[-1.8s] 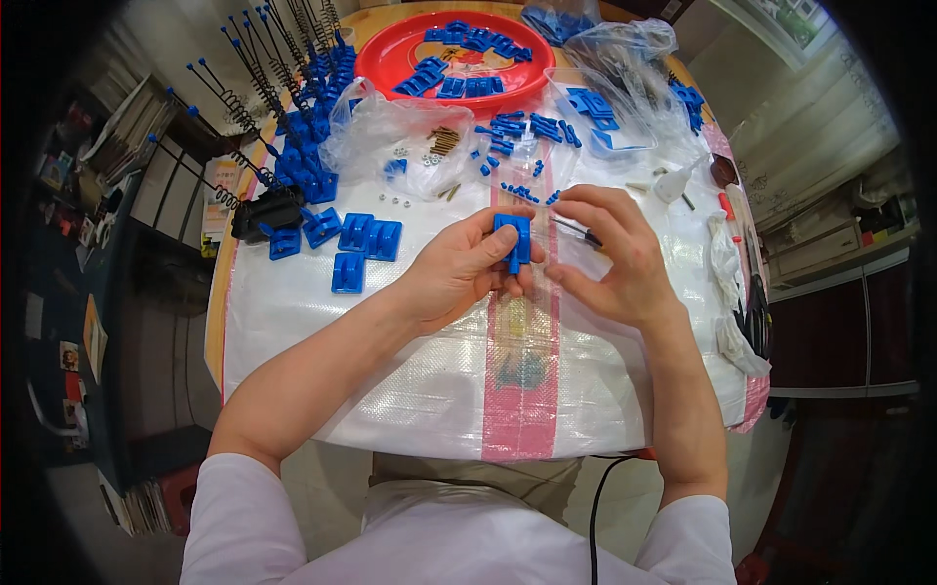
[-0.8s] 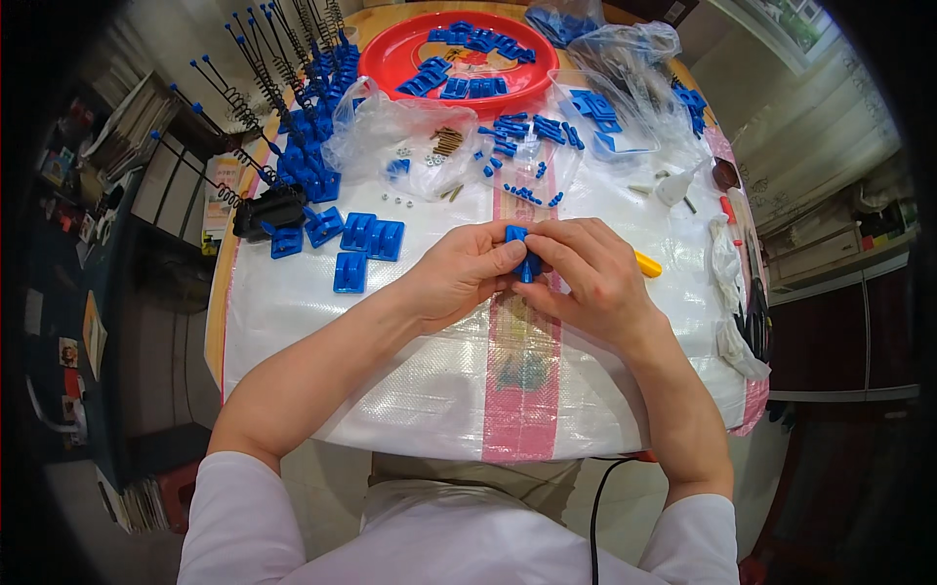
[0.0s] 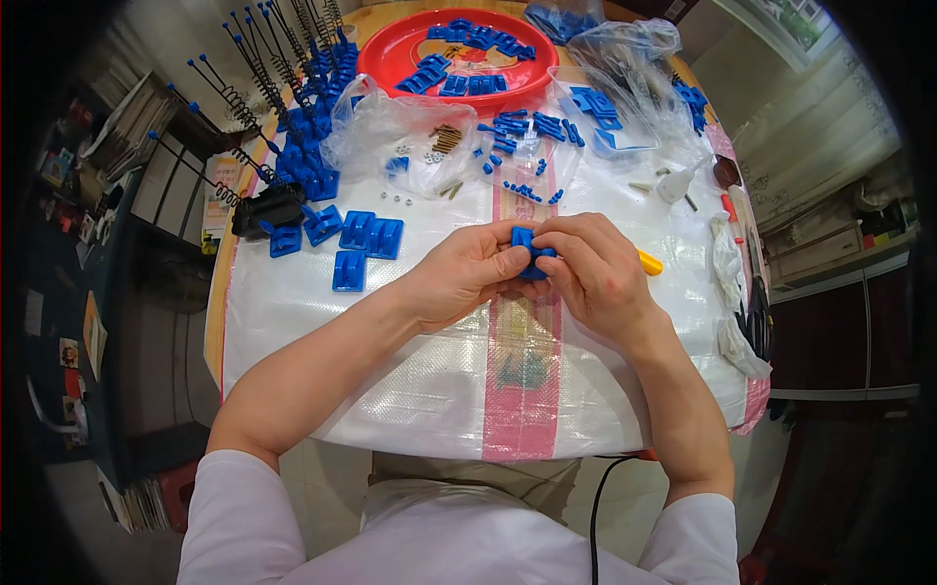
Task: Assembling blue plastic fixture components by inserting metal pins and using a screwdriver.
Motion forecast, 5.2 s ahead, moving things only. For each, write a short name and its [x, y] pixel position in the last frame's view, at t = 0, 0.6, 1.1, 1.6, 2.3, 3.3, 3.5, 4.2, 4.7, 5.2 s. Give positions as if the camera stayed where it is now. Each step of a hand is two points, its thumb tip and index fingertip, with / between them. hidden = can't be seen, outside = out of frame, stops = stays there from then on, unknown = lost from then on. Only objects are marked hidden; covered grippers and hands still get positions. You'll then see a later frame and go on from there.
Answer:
blue plastic fixture base with pivot stem: [529, 253] [521, 241] [543, 247] [517, 265] [509, 260] [509, 259] [509, 259] [510, 258] [514, 257] [522, 246]
left hand: [525, 245]/[551, 243] [512, 225]/[544, 222] [484, 221]/[490, 179] [486, 260]/[510, 218] [504, 273]/[502, 239] [505, 272]/[509, 242] [505, 271]/[509, 241] [502, 274]/[510, 225] [498, 276]/[513, 222] [501, 258]/[514, 218]
right hand: [538, 263]/[544, 241] [572, 227]/[571, 209] [557, 251]/[560, 233] [551, 252]/[548, 237] [541, 246]/[540, 226] [519, 258]/[522, 247] [523, 262]/[519, 243] [559, 244]/[560, 226] [537, 275]/[536, 241] [531, 270]/[534, 233]

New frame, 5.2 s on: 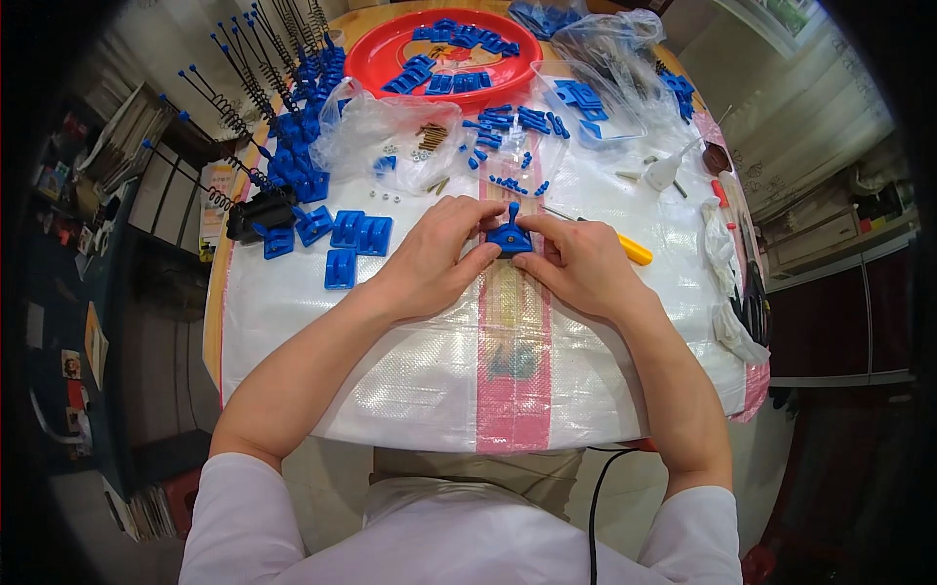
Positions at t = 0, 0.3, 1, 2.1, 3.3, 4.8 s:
left hand: [489, 251]/[501, 211] [489, 252]/[502, 219] [501, 262]/[506, 235] [500, 263]/[503, 239] [491, 245]/[501, 224] [488, 264]/[497, 215]
right hand: [520, 262]/[522, 226] [522, 260]/[525, 229] [523, 248]/[522, 235] [524, 249]/[519, 234] [535, 251]/[534, 233] [530, 267]/[536, 244]

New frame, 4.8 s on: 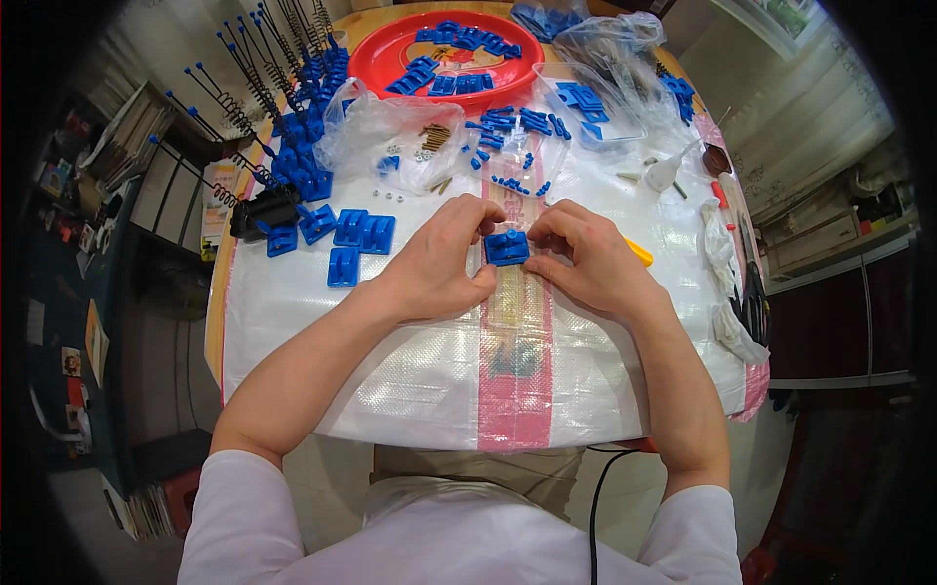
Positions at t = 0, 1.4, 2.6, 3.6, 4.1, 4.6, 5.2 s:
blue plastic fixture base with pivot stem: [507, 249] [501, 251] [479, 194] [473, 187] [474, 193] [468, 191] [458, 202]
yellow-handled screwdriver: [634, 249] [634, 249] [604, 249] [564, 188] [557, 205] [558, 197] [548, 200]
left hand: [491, 263]/[499, 215] [494, 249]/[497, 233] [472, 194]/[472, 171] [466, 193]/[468, 176] [469, 193]/[473, 180] [479, 204]/[474, 179] [478, 204]/[477, 187]
right hand: [532, 266]/[538, 244] [596, 194]/[594, 184] [600, 239]/[609, 229] [580, 201]/[583, 187] [574, 210]/[578, 200] [582, 198]/[588, 190] [572, 202]/[576, 199]

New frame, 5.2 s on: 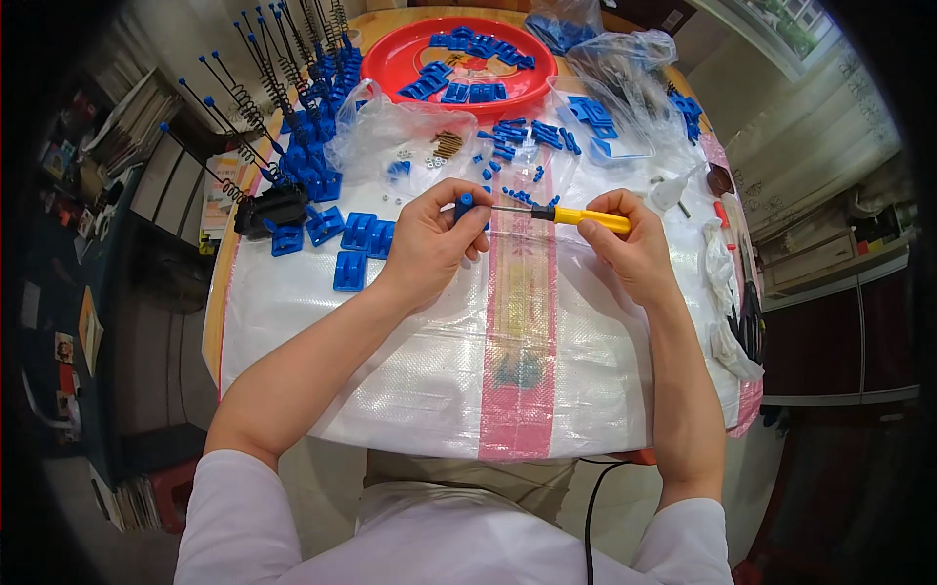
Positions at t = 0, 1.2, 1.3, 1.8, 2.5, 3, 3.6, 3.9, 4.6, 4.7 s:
blue plastic fixture base with pivot stem: [468, 211] [461, 216] [461, 216] [465, 218] [467, 222] [464, 220] [468, 222] [469, 217] [470, 230] [467, 229]
yellow-handled screwdriver: [559, 215] [553, 232] [552, 232] [556, 232] [556, 238] [555, 238] [558, 240] [561, 237] [558, 247] [554, 247]
left hand: [488, 214]/[488, 197] [491, 214]/[494, 200] [492, 212]/[495, 199] [493, 218]/[495, 202] [495, 222]/[499, 206] [497, 225]/[495, 214] [498, 226]/[500, 214] [497, 226]/[497, 214] [501, 231]/[500, 223] [499, 231]/[497, 223]
right hand: [581, 217]/[585, 214] [561, 246]/[572, 232] [560, 249]/[571, 237] [563, 248]/[573, 232] [559, 253]/[570, 235] [562, 254]/[568, 236] [561, 254]/[568, 239] [564, 245]/[567, 236] [555, 262]/[570, 244] [551, 264]/[567, 248]

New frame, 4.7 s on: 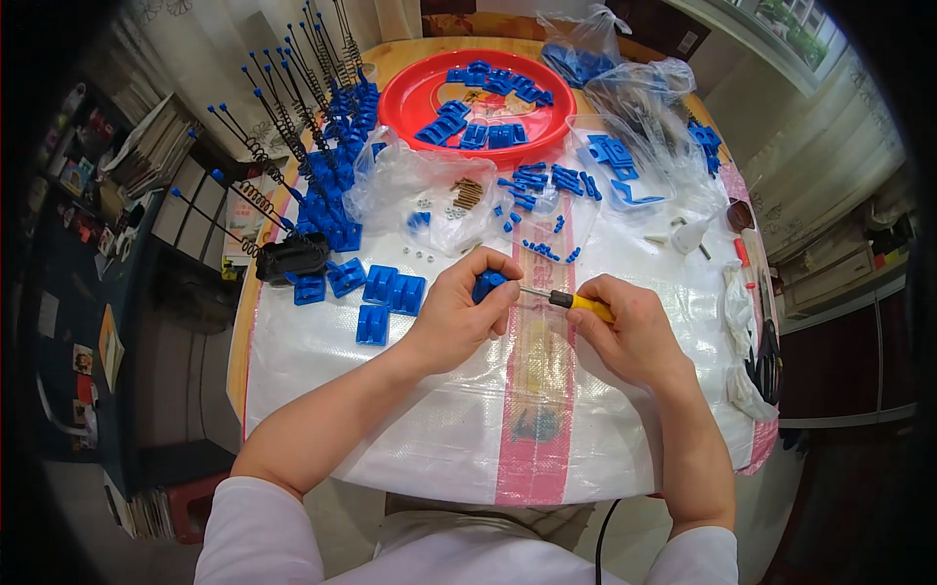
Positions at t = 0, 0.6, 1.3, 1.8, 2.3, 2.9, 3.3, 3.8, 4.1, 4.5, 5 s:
blue plastic fixture base with pivot stem: [488, 285] [487, 285] [490, 285] [490, 289] [493, 292] [489, 289] [491, 288] [507, 311] [510, 312] [498, 317] [510, 325]
yellow-handled screwdriver: [574, 301] [569, 302] [565, 318] [567, 326] [569, 329] [569, 324] [577, 325] [615, 314] [614, 319] stops
left hand: [519, 287]/[517, 278] [515, 289]/[514, 278] [519, 289]/[515, 275] [520, 296]/[518, 282] [524, 297]/[522, 284] [518, 293]/[516, 281] [517, 287]/[520, 279] [532, 318]/[534, 302] [527, 315]/[524, 285] [517, 304]/[526, 281] [482, 318]/[498, 292]
right hand: [571, 319]/[586, 302] [570, 321]/[582, 301] [564, 324]/[577, 307] [610, 264]/[608, 268] [597, 247]/[589, 237] [582, 269]/[598, 265] [572, 331]/[589, 315] [621, 312]/[614, 293] [614, 316]/[616, 297] [600, 277]/[609, 266] [594, 276]/[603, 268]

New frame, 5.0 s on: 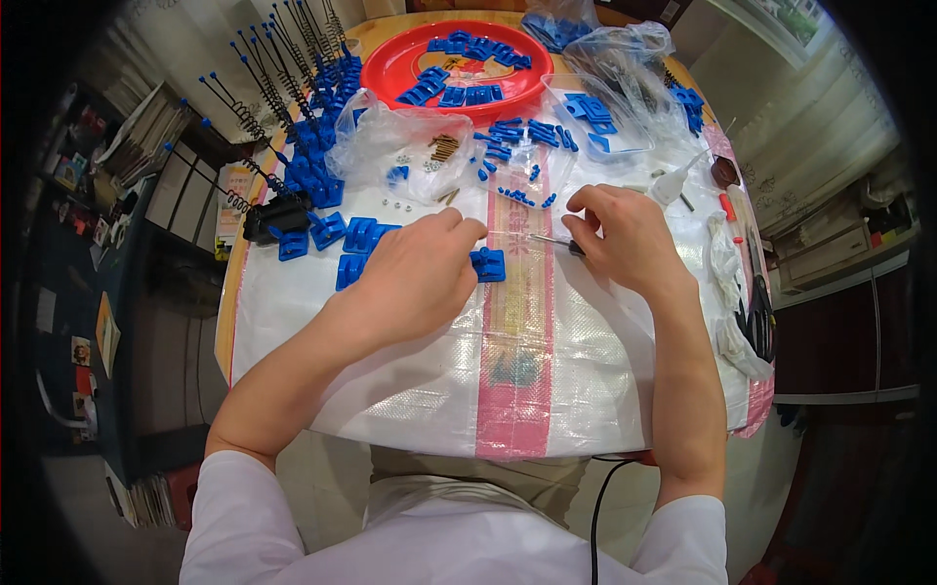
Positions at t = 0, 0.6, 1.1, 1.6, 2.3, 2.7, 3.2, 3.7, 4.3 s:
blue plastic fixture base with pivot stem: [488, 265] [488, 265] [488, 265] [488, 265] [488, 265] [507, 271] [500, 268] [482, 238] [476, 237]
small blue plastic tip piece: hidden hidden hidden [471, 190] [541, 207] [538, 213] [530, 232] [515, 227] [520, 226]
left hand: [458, 260]/[474, 235] [401, 171]/[402, 158] [397, 173]/[393, 162] [474, 199]/[474, 188] [455, 243]/[470, 195] [507, 258]/[509, 250] [512, 250]/[521, 247] [499, 244]/[497, 229] [497, 239]/[491, 210]
right hand: [572, 220]/[581, 213] [569, 219]/[576, 213] [569, 219]/[575, 213] [546, 232]/[550, 202] [545, 217]/[545, 202] [546, 221]/[541, 206] [536, 233]/[526, 223] [527, 230]/[517, 217] [518, 238]/[515, 216]

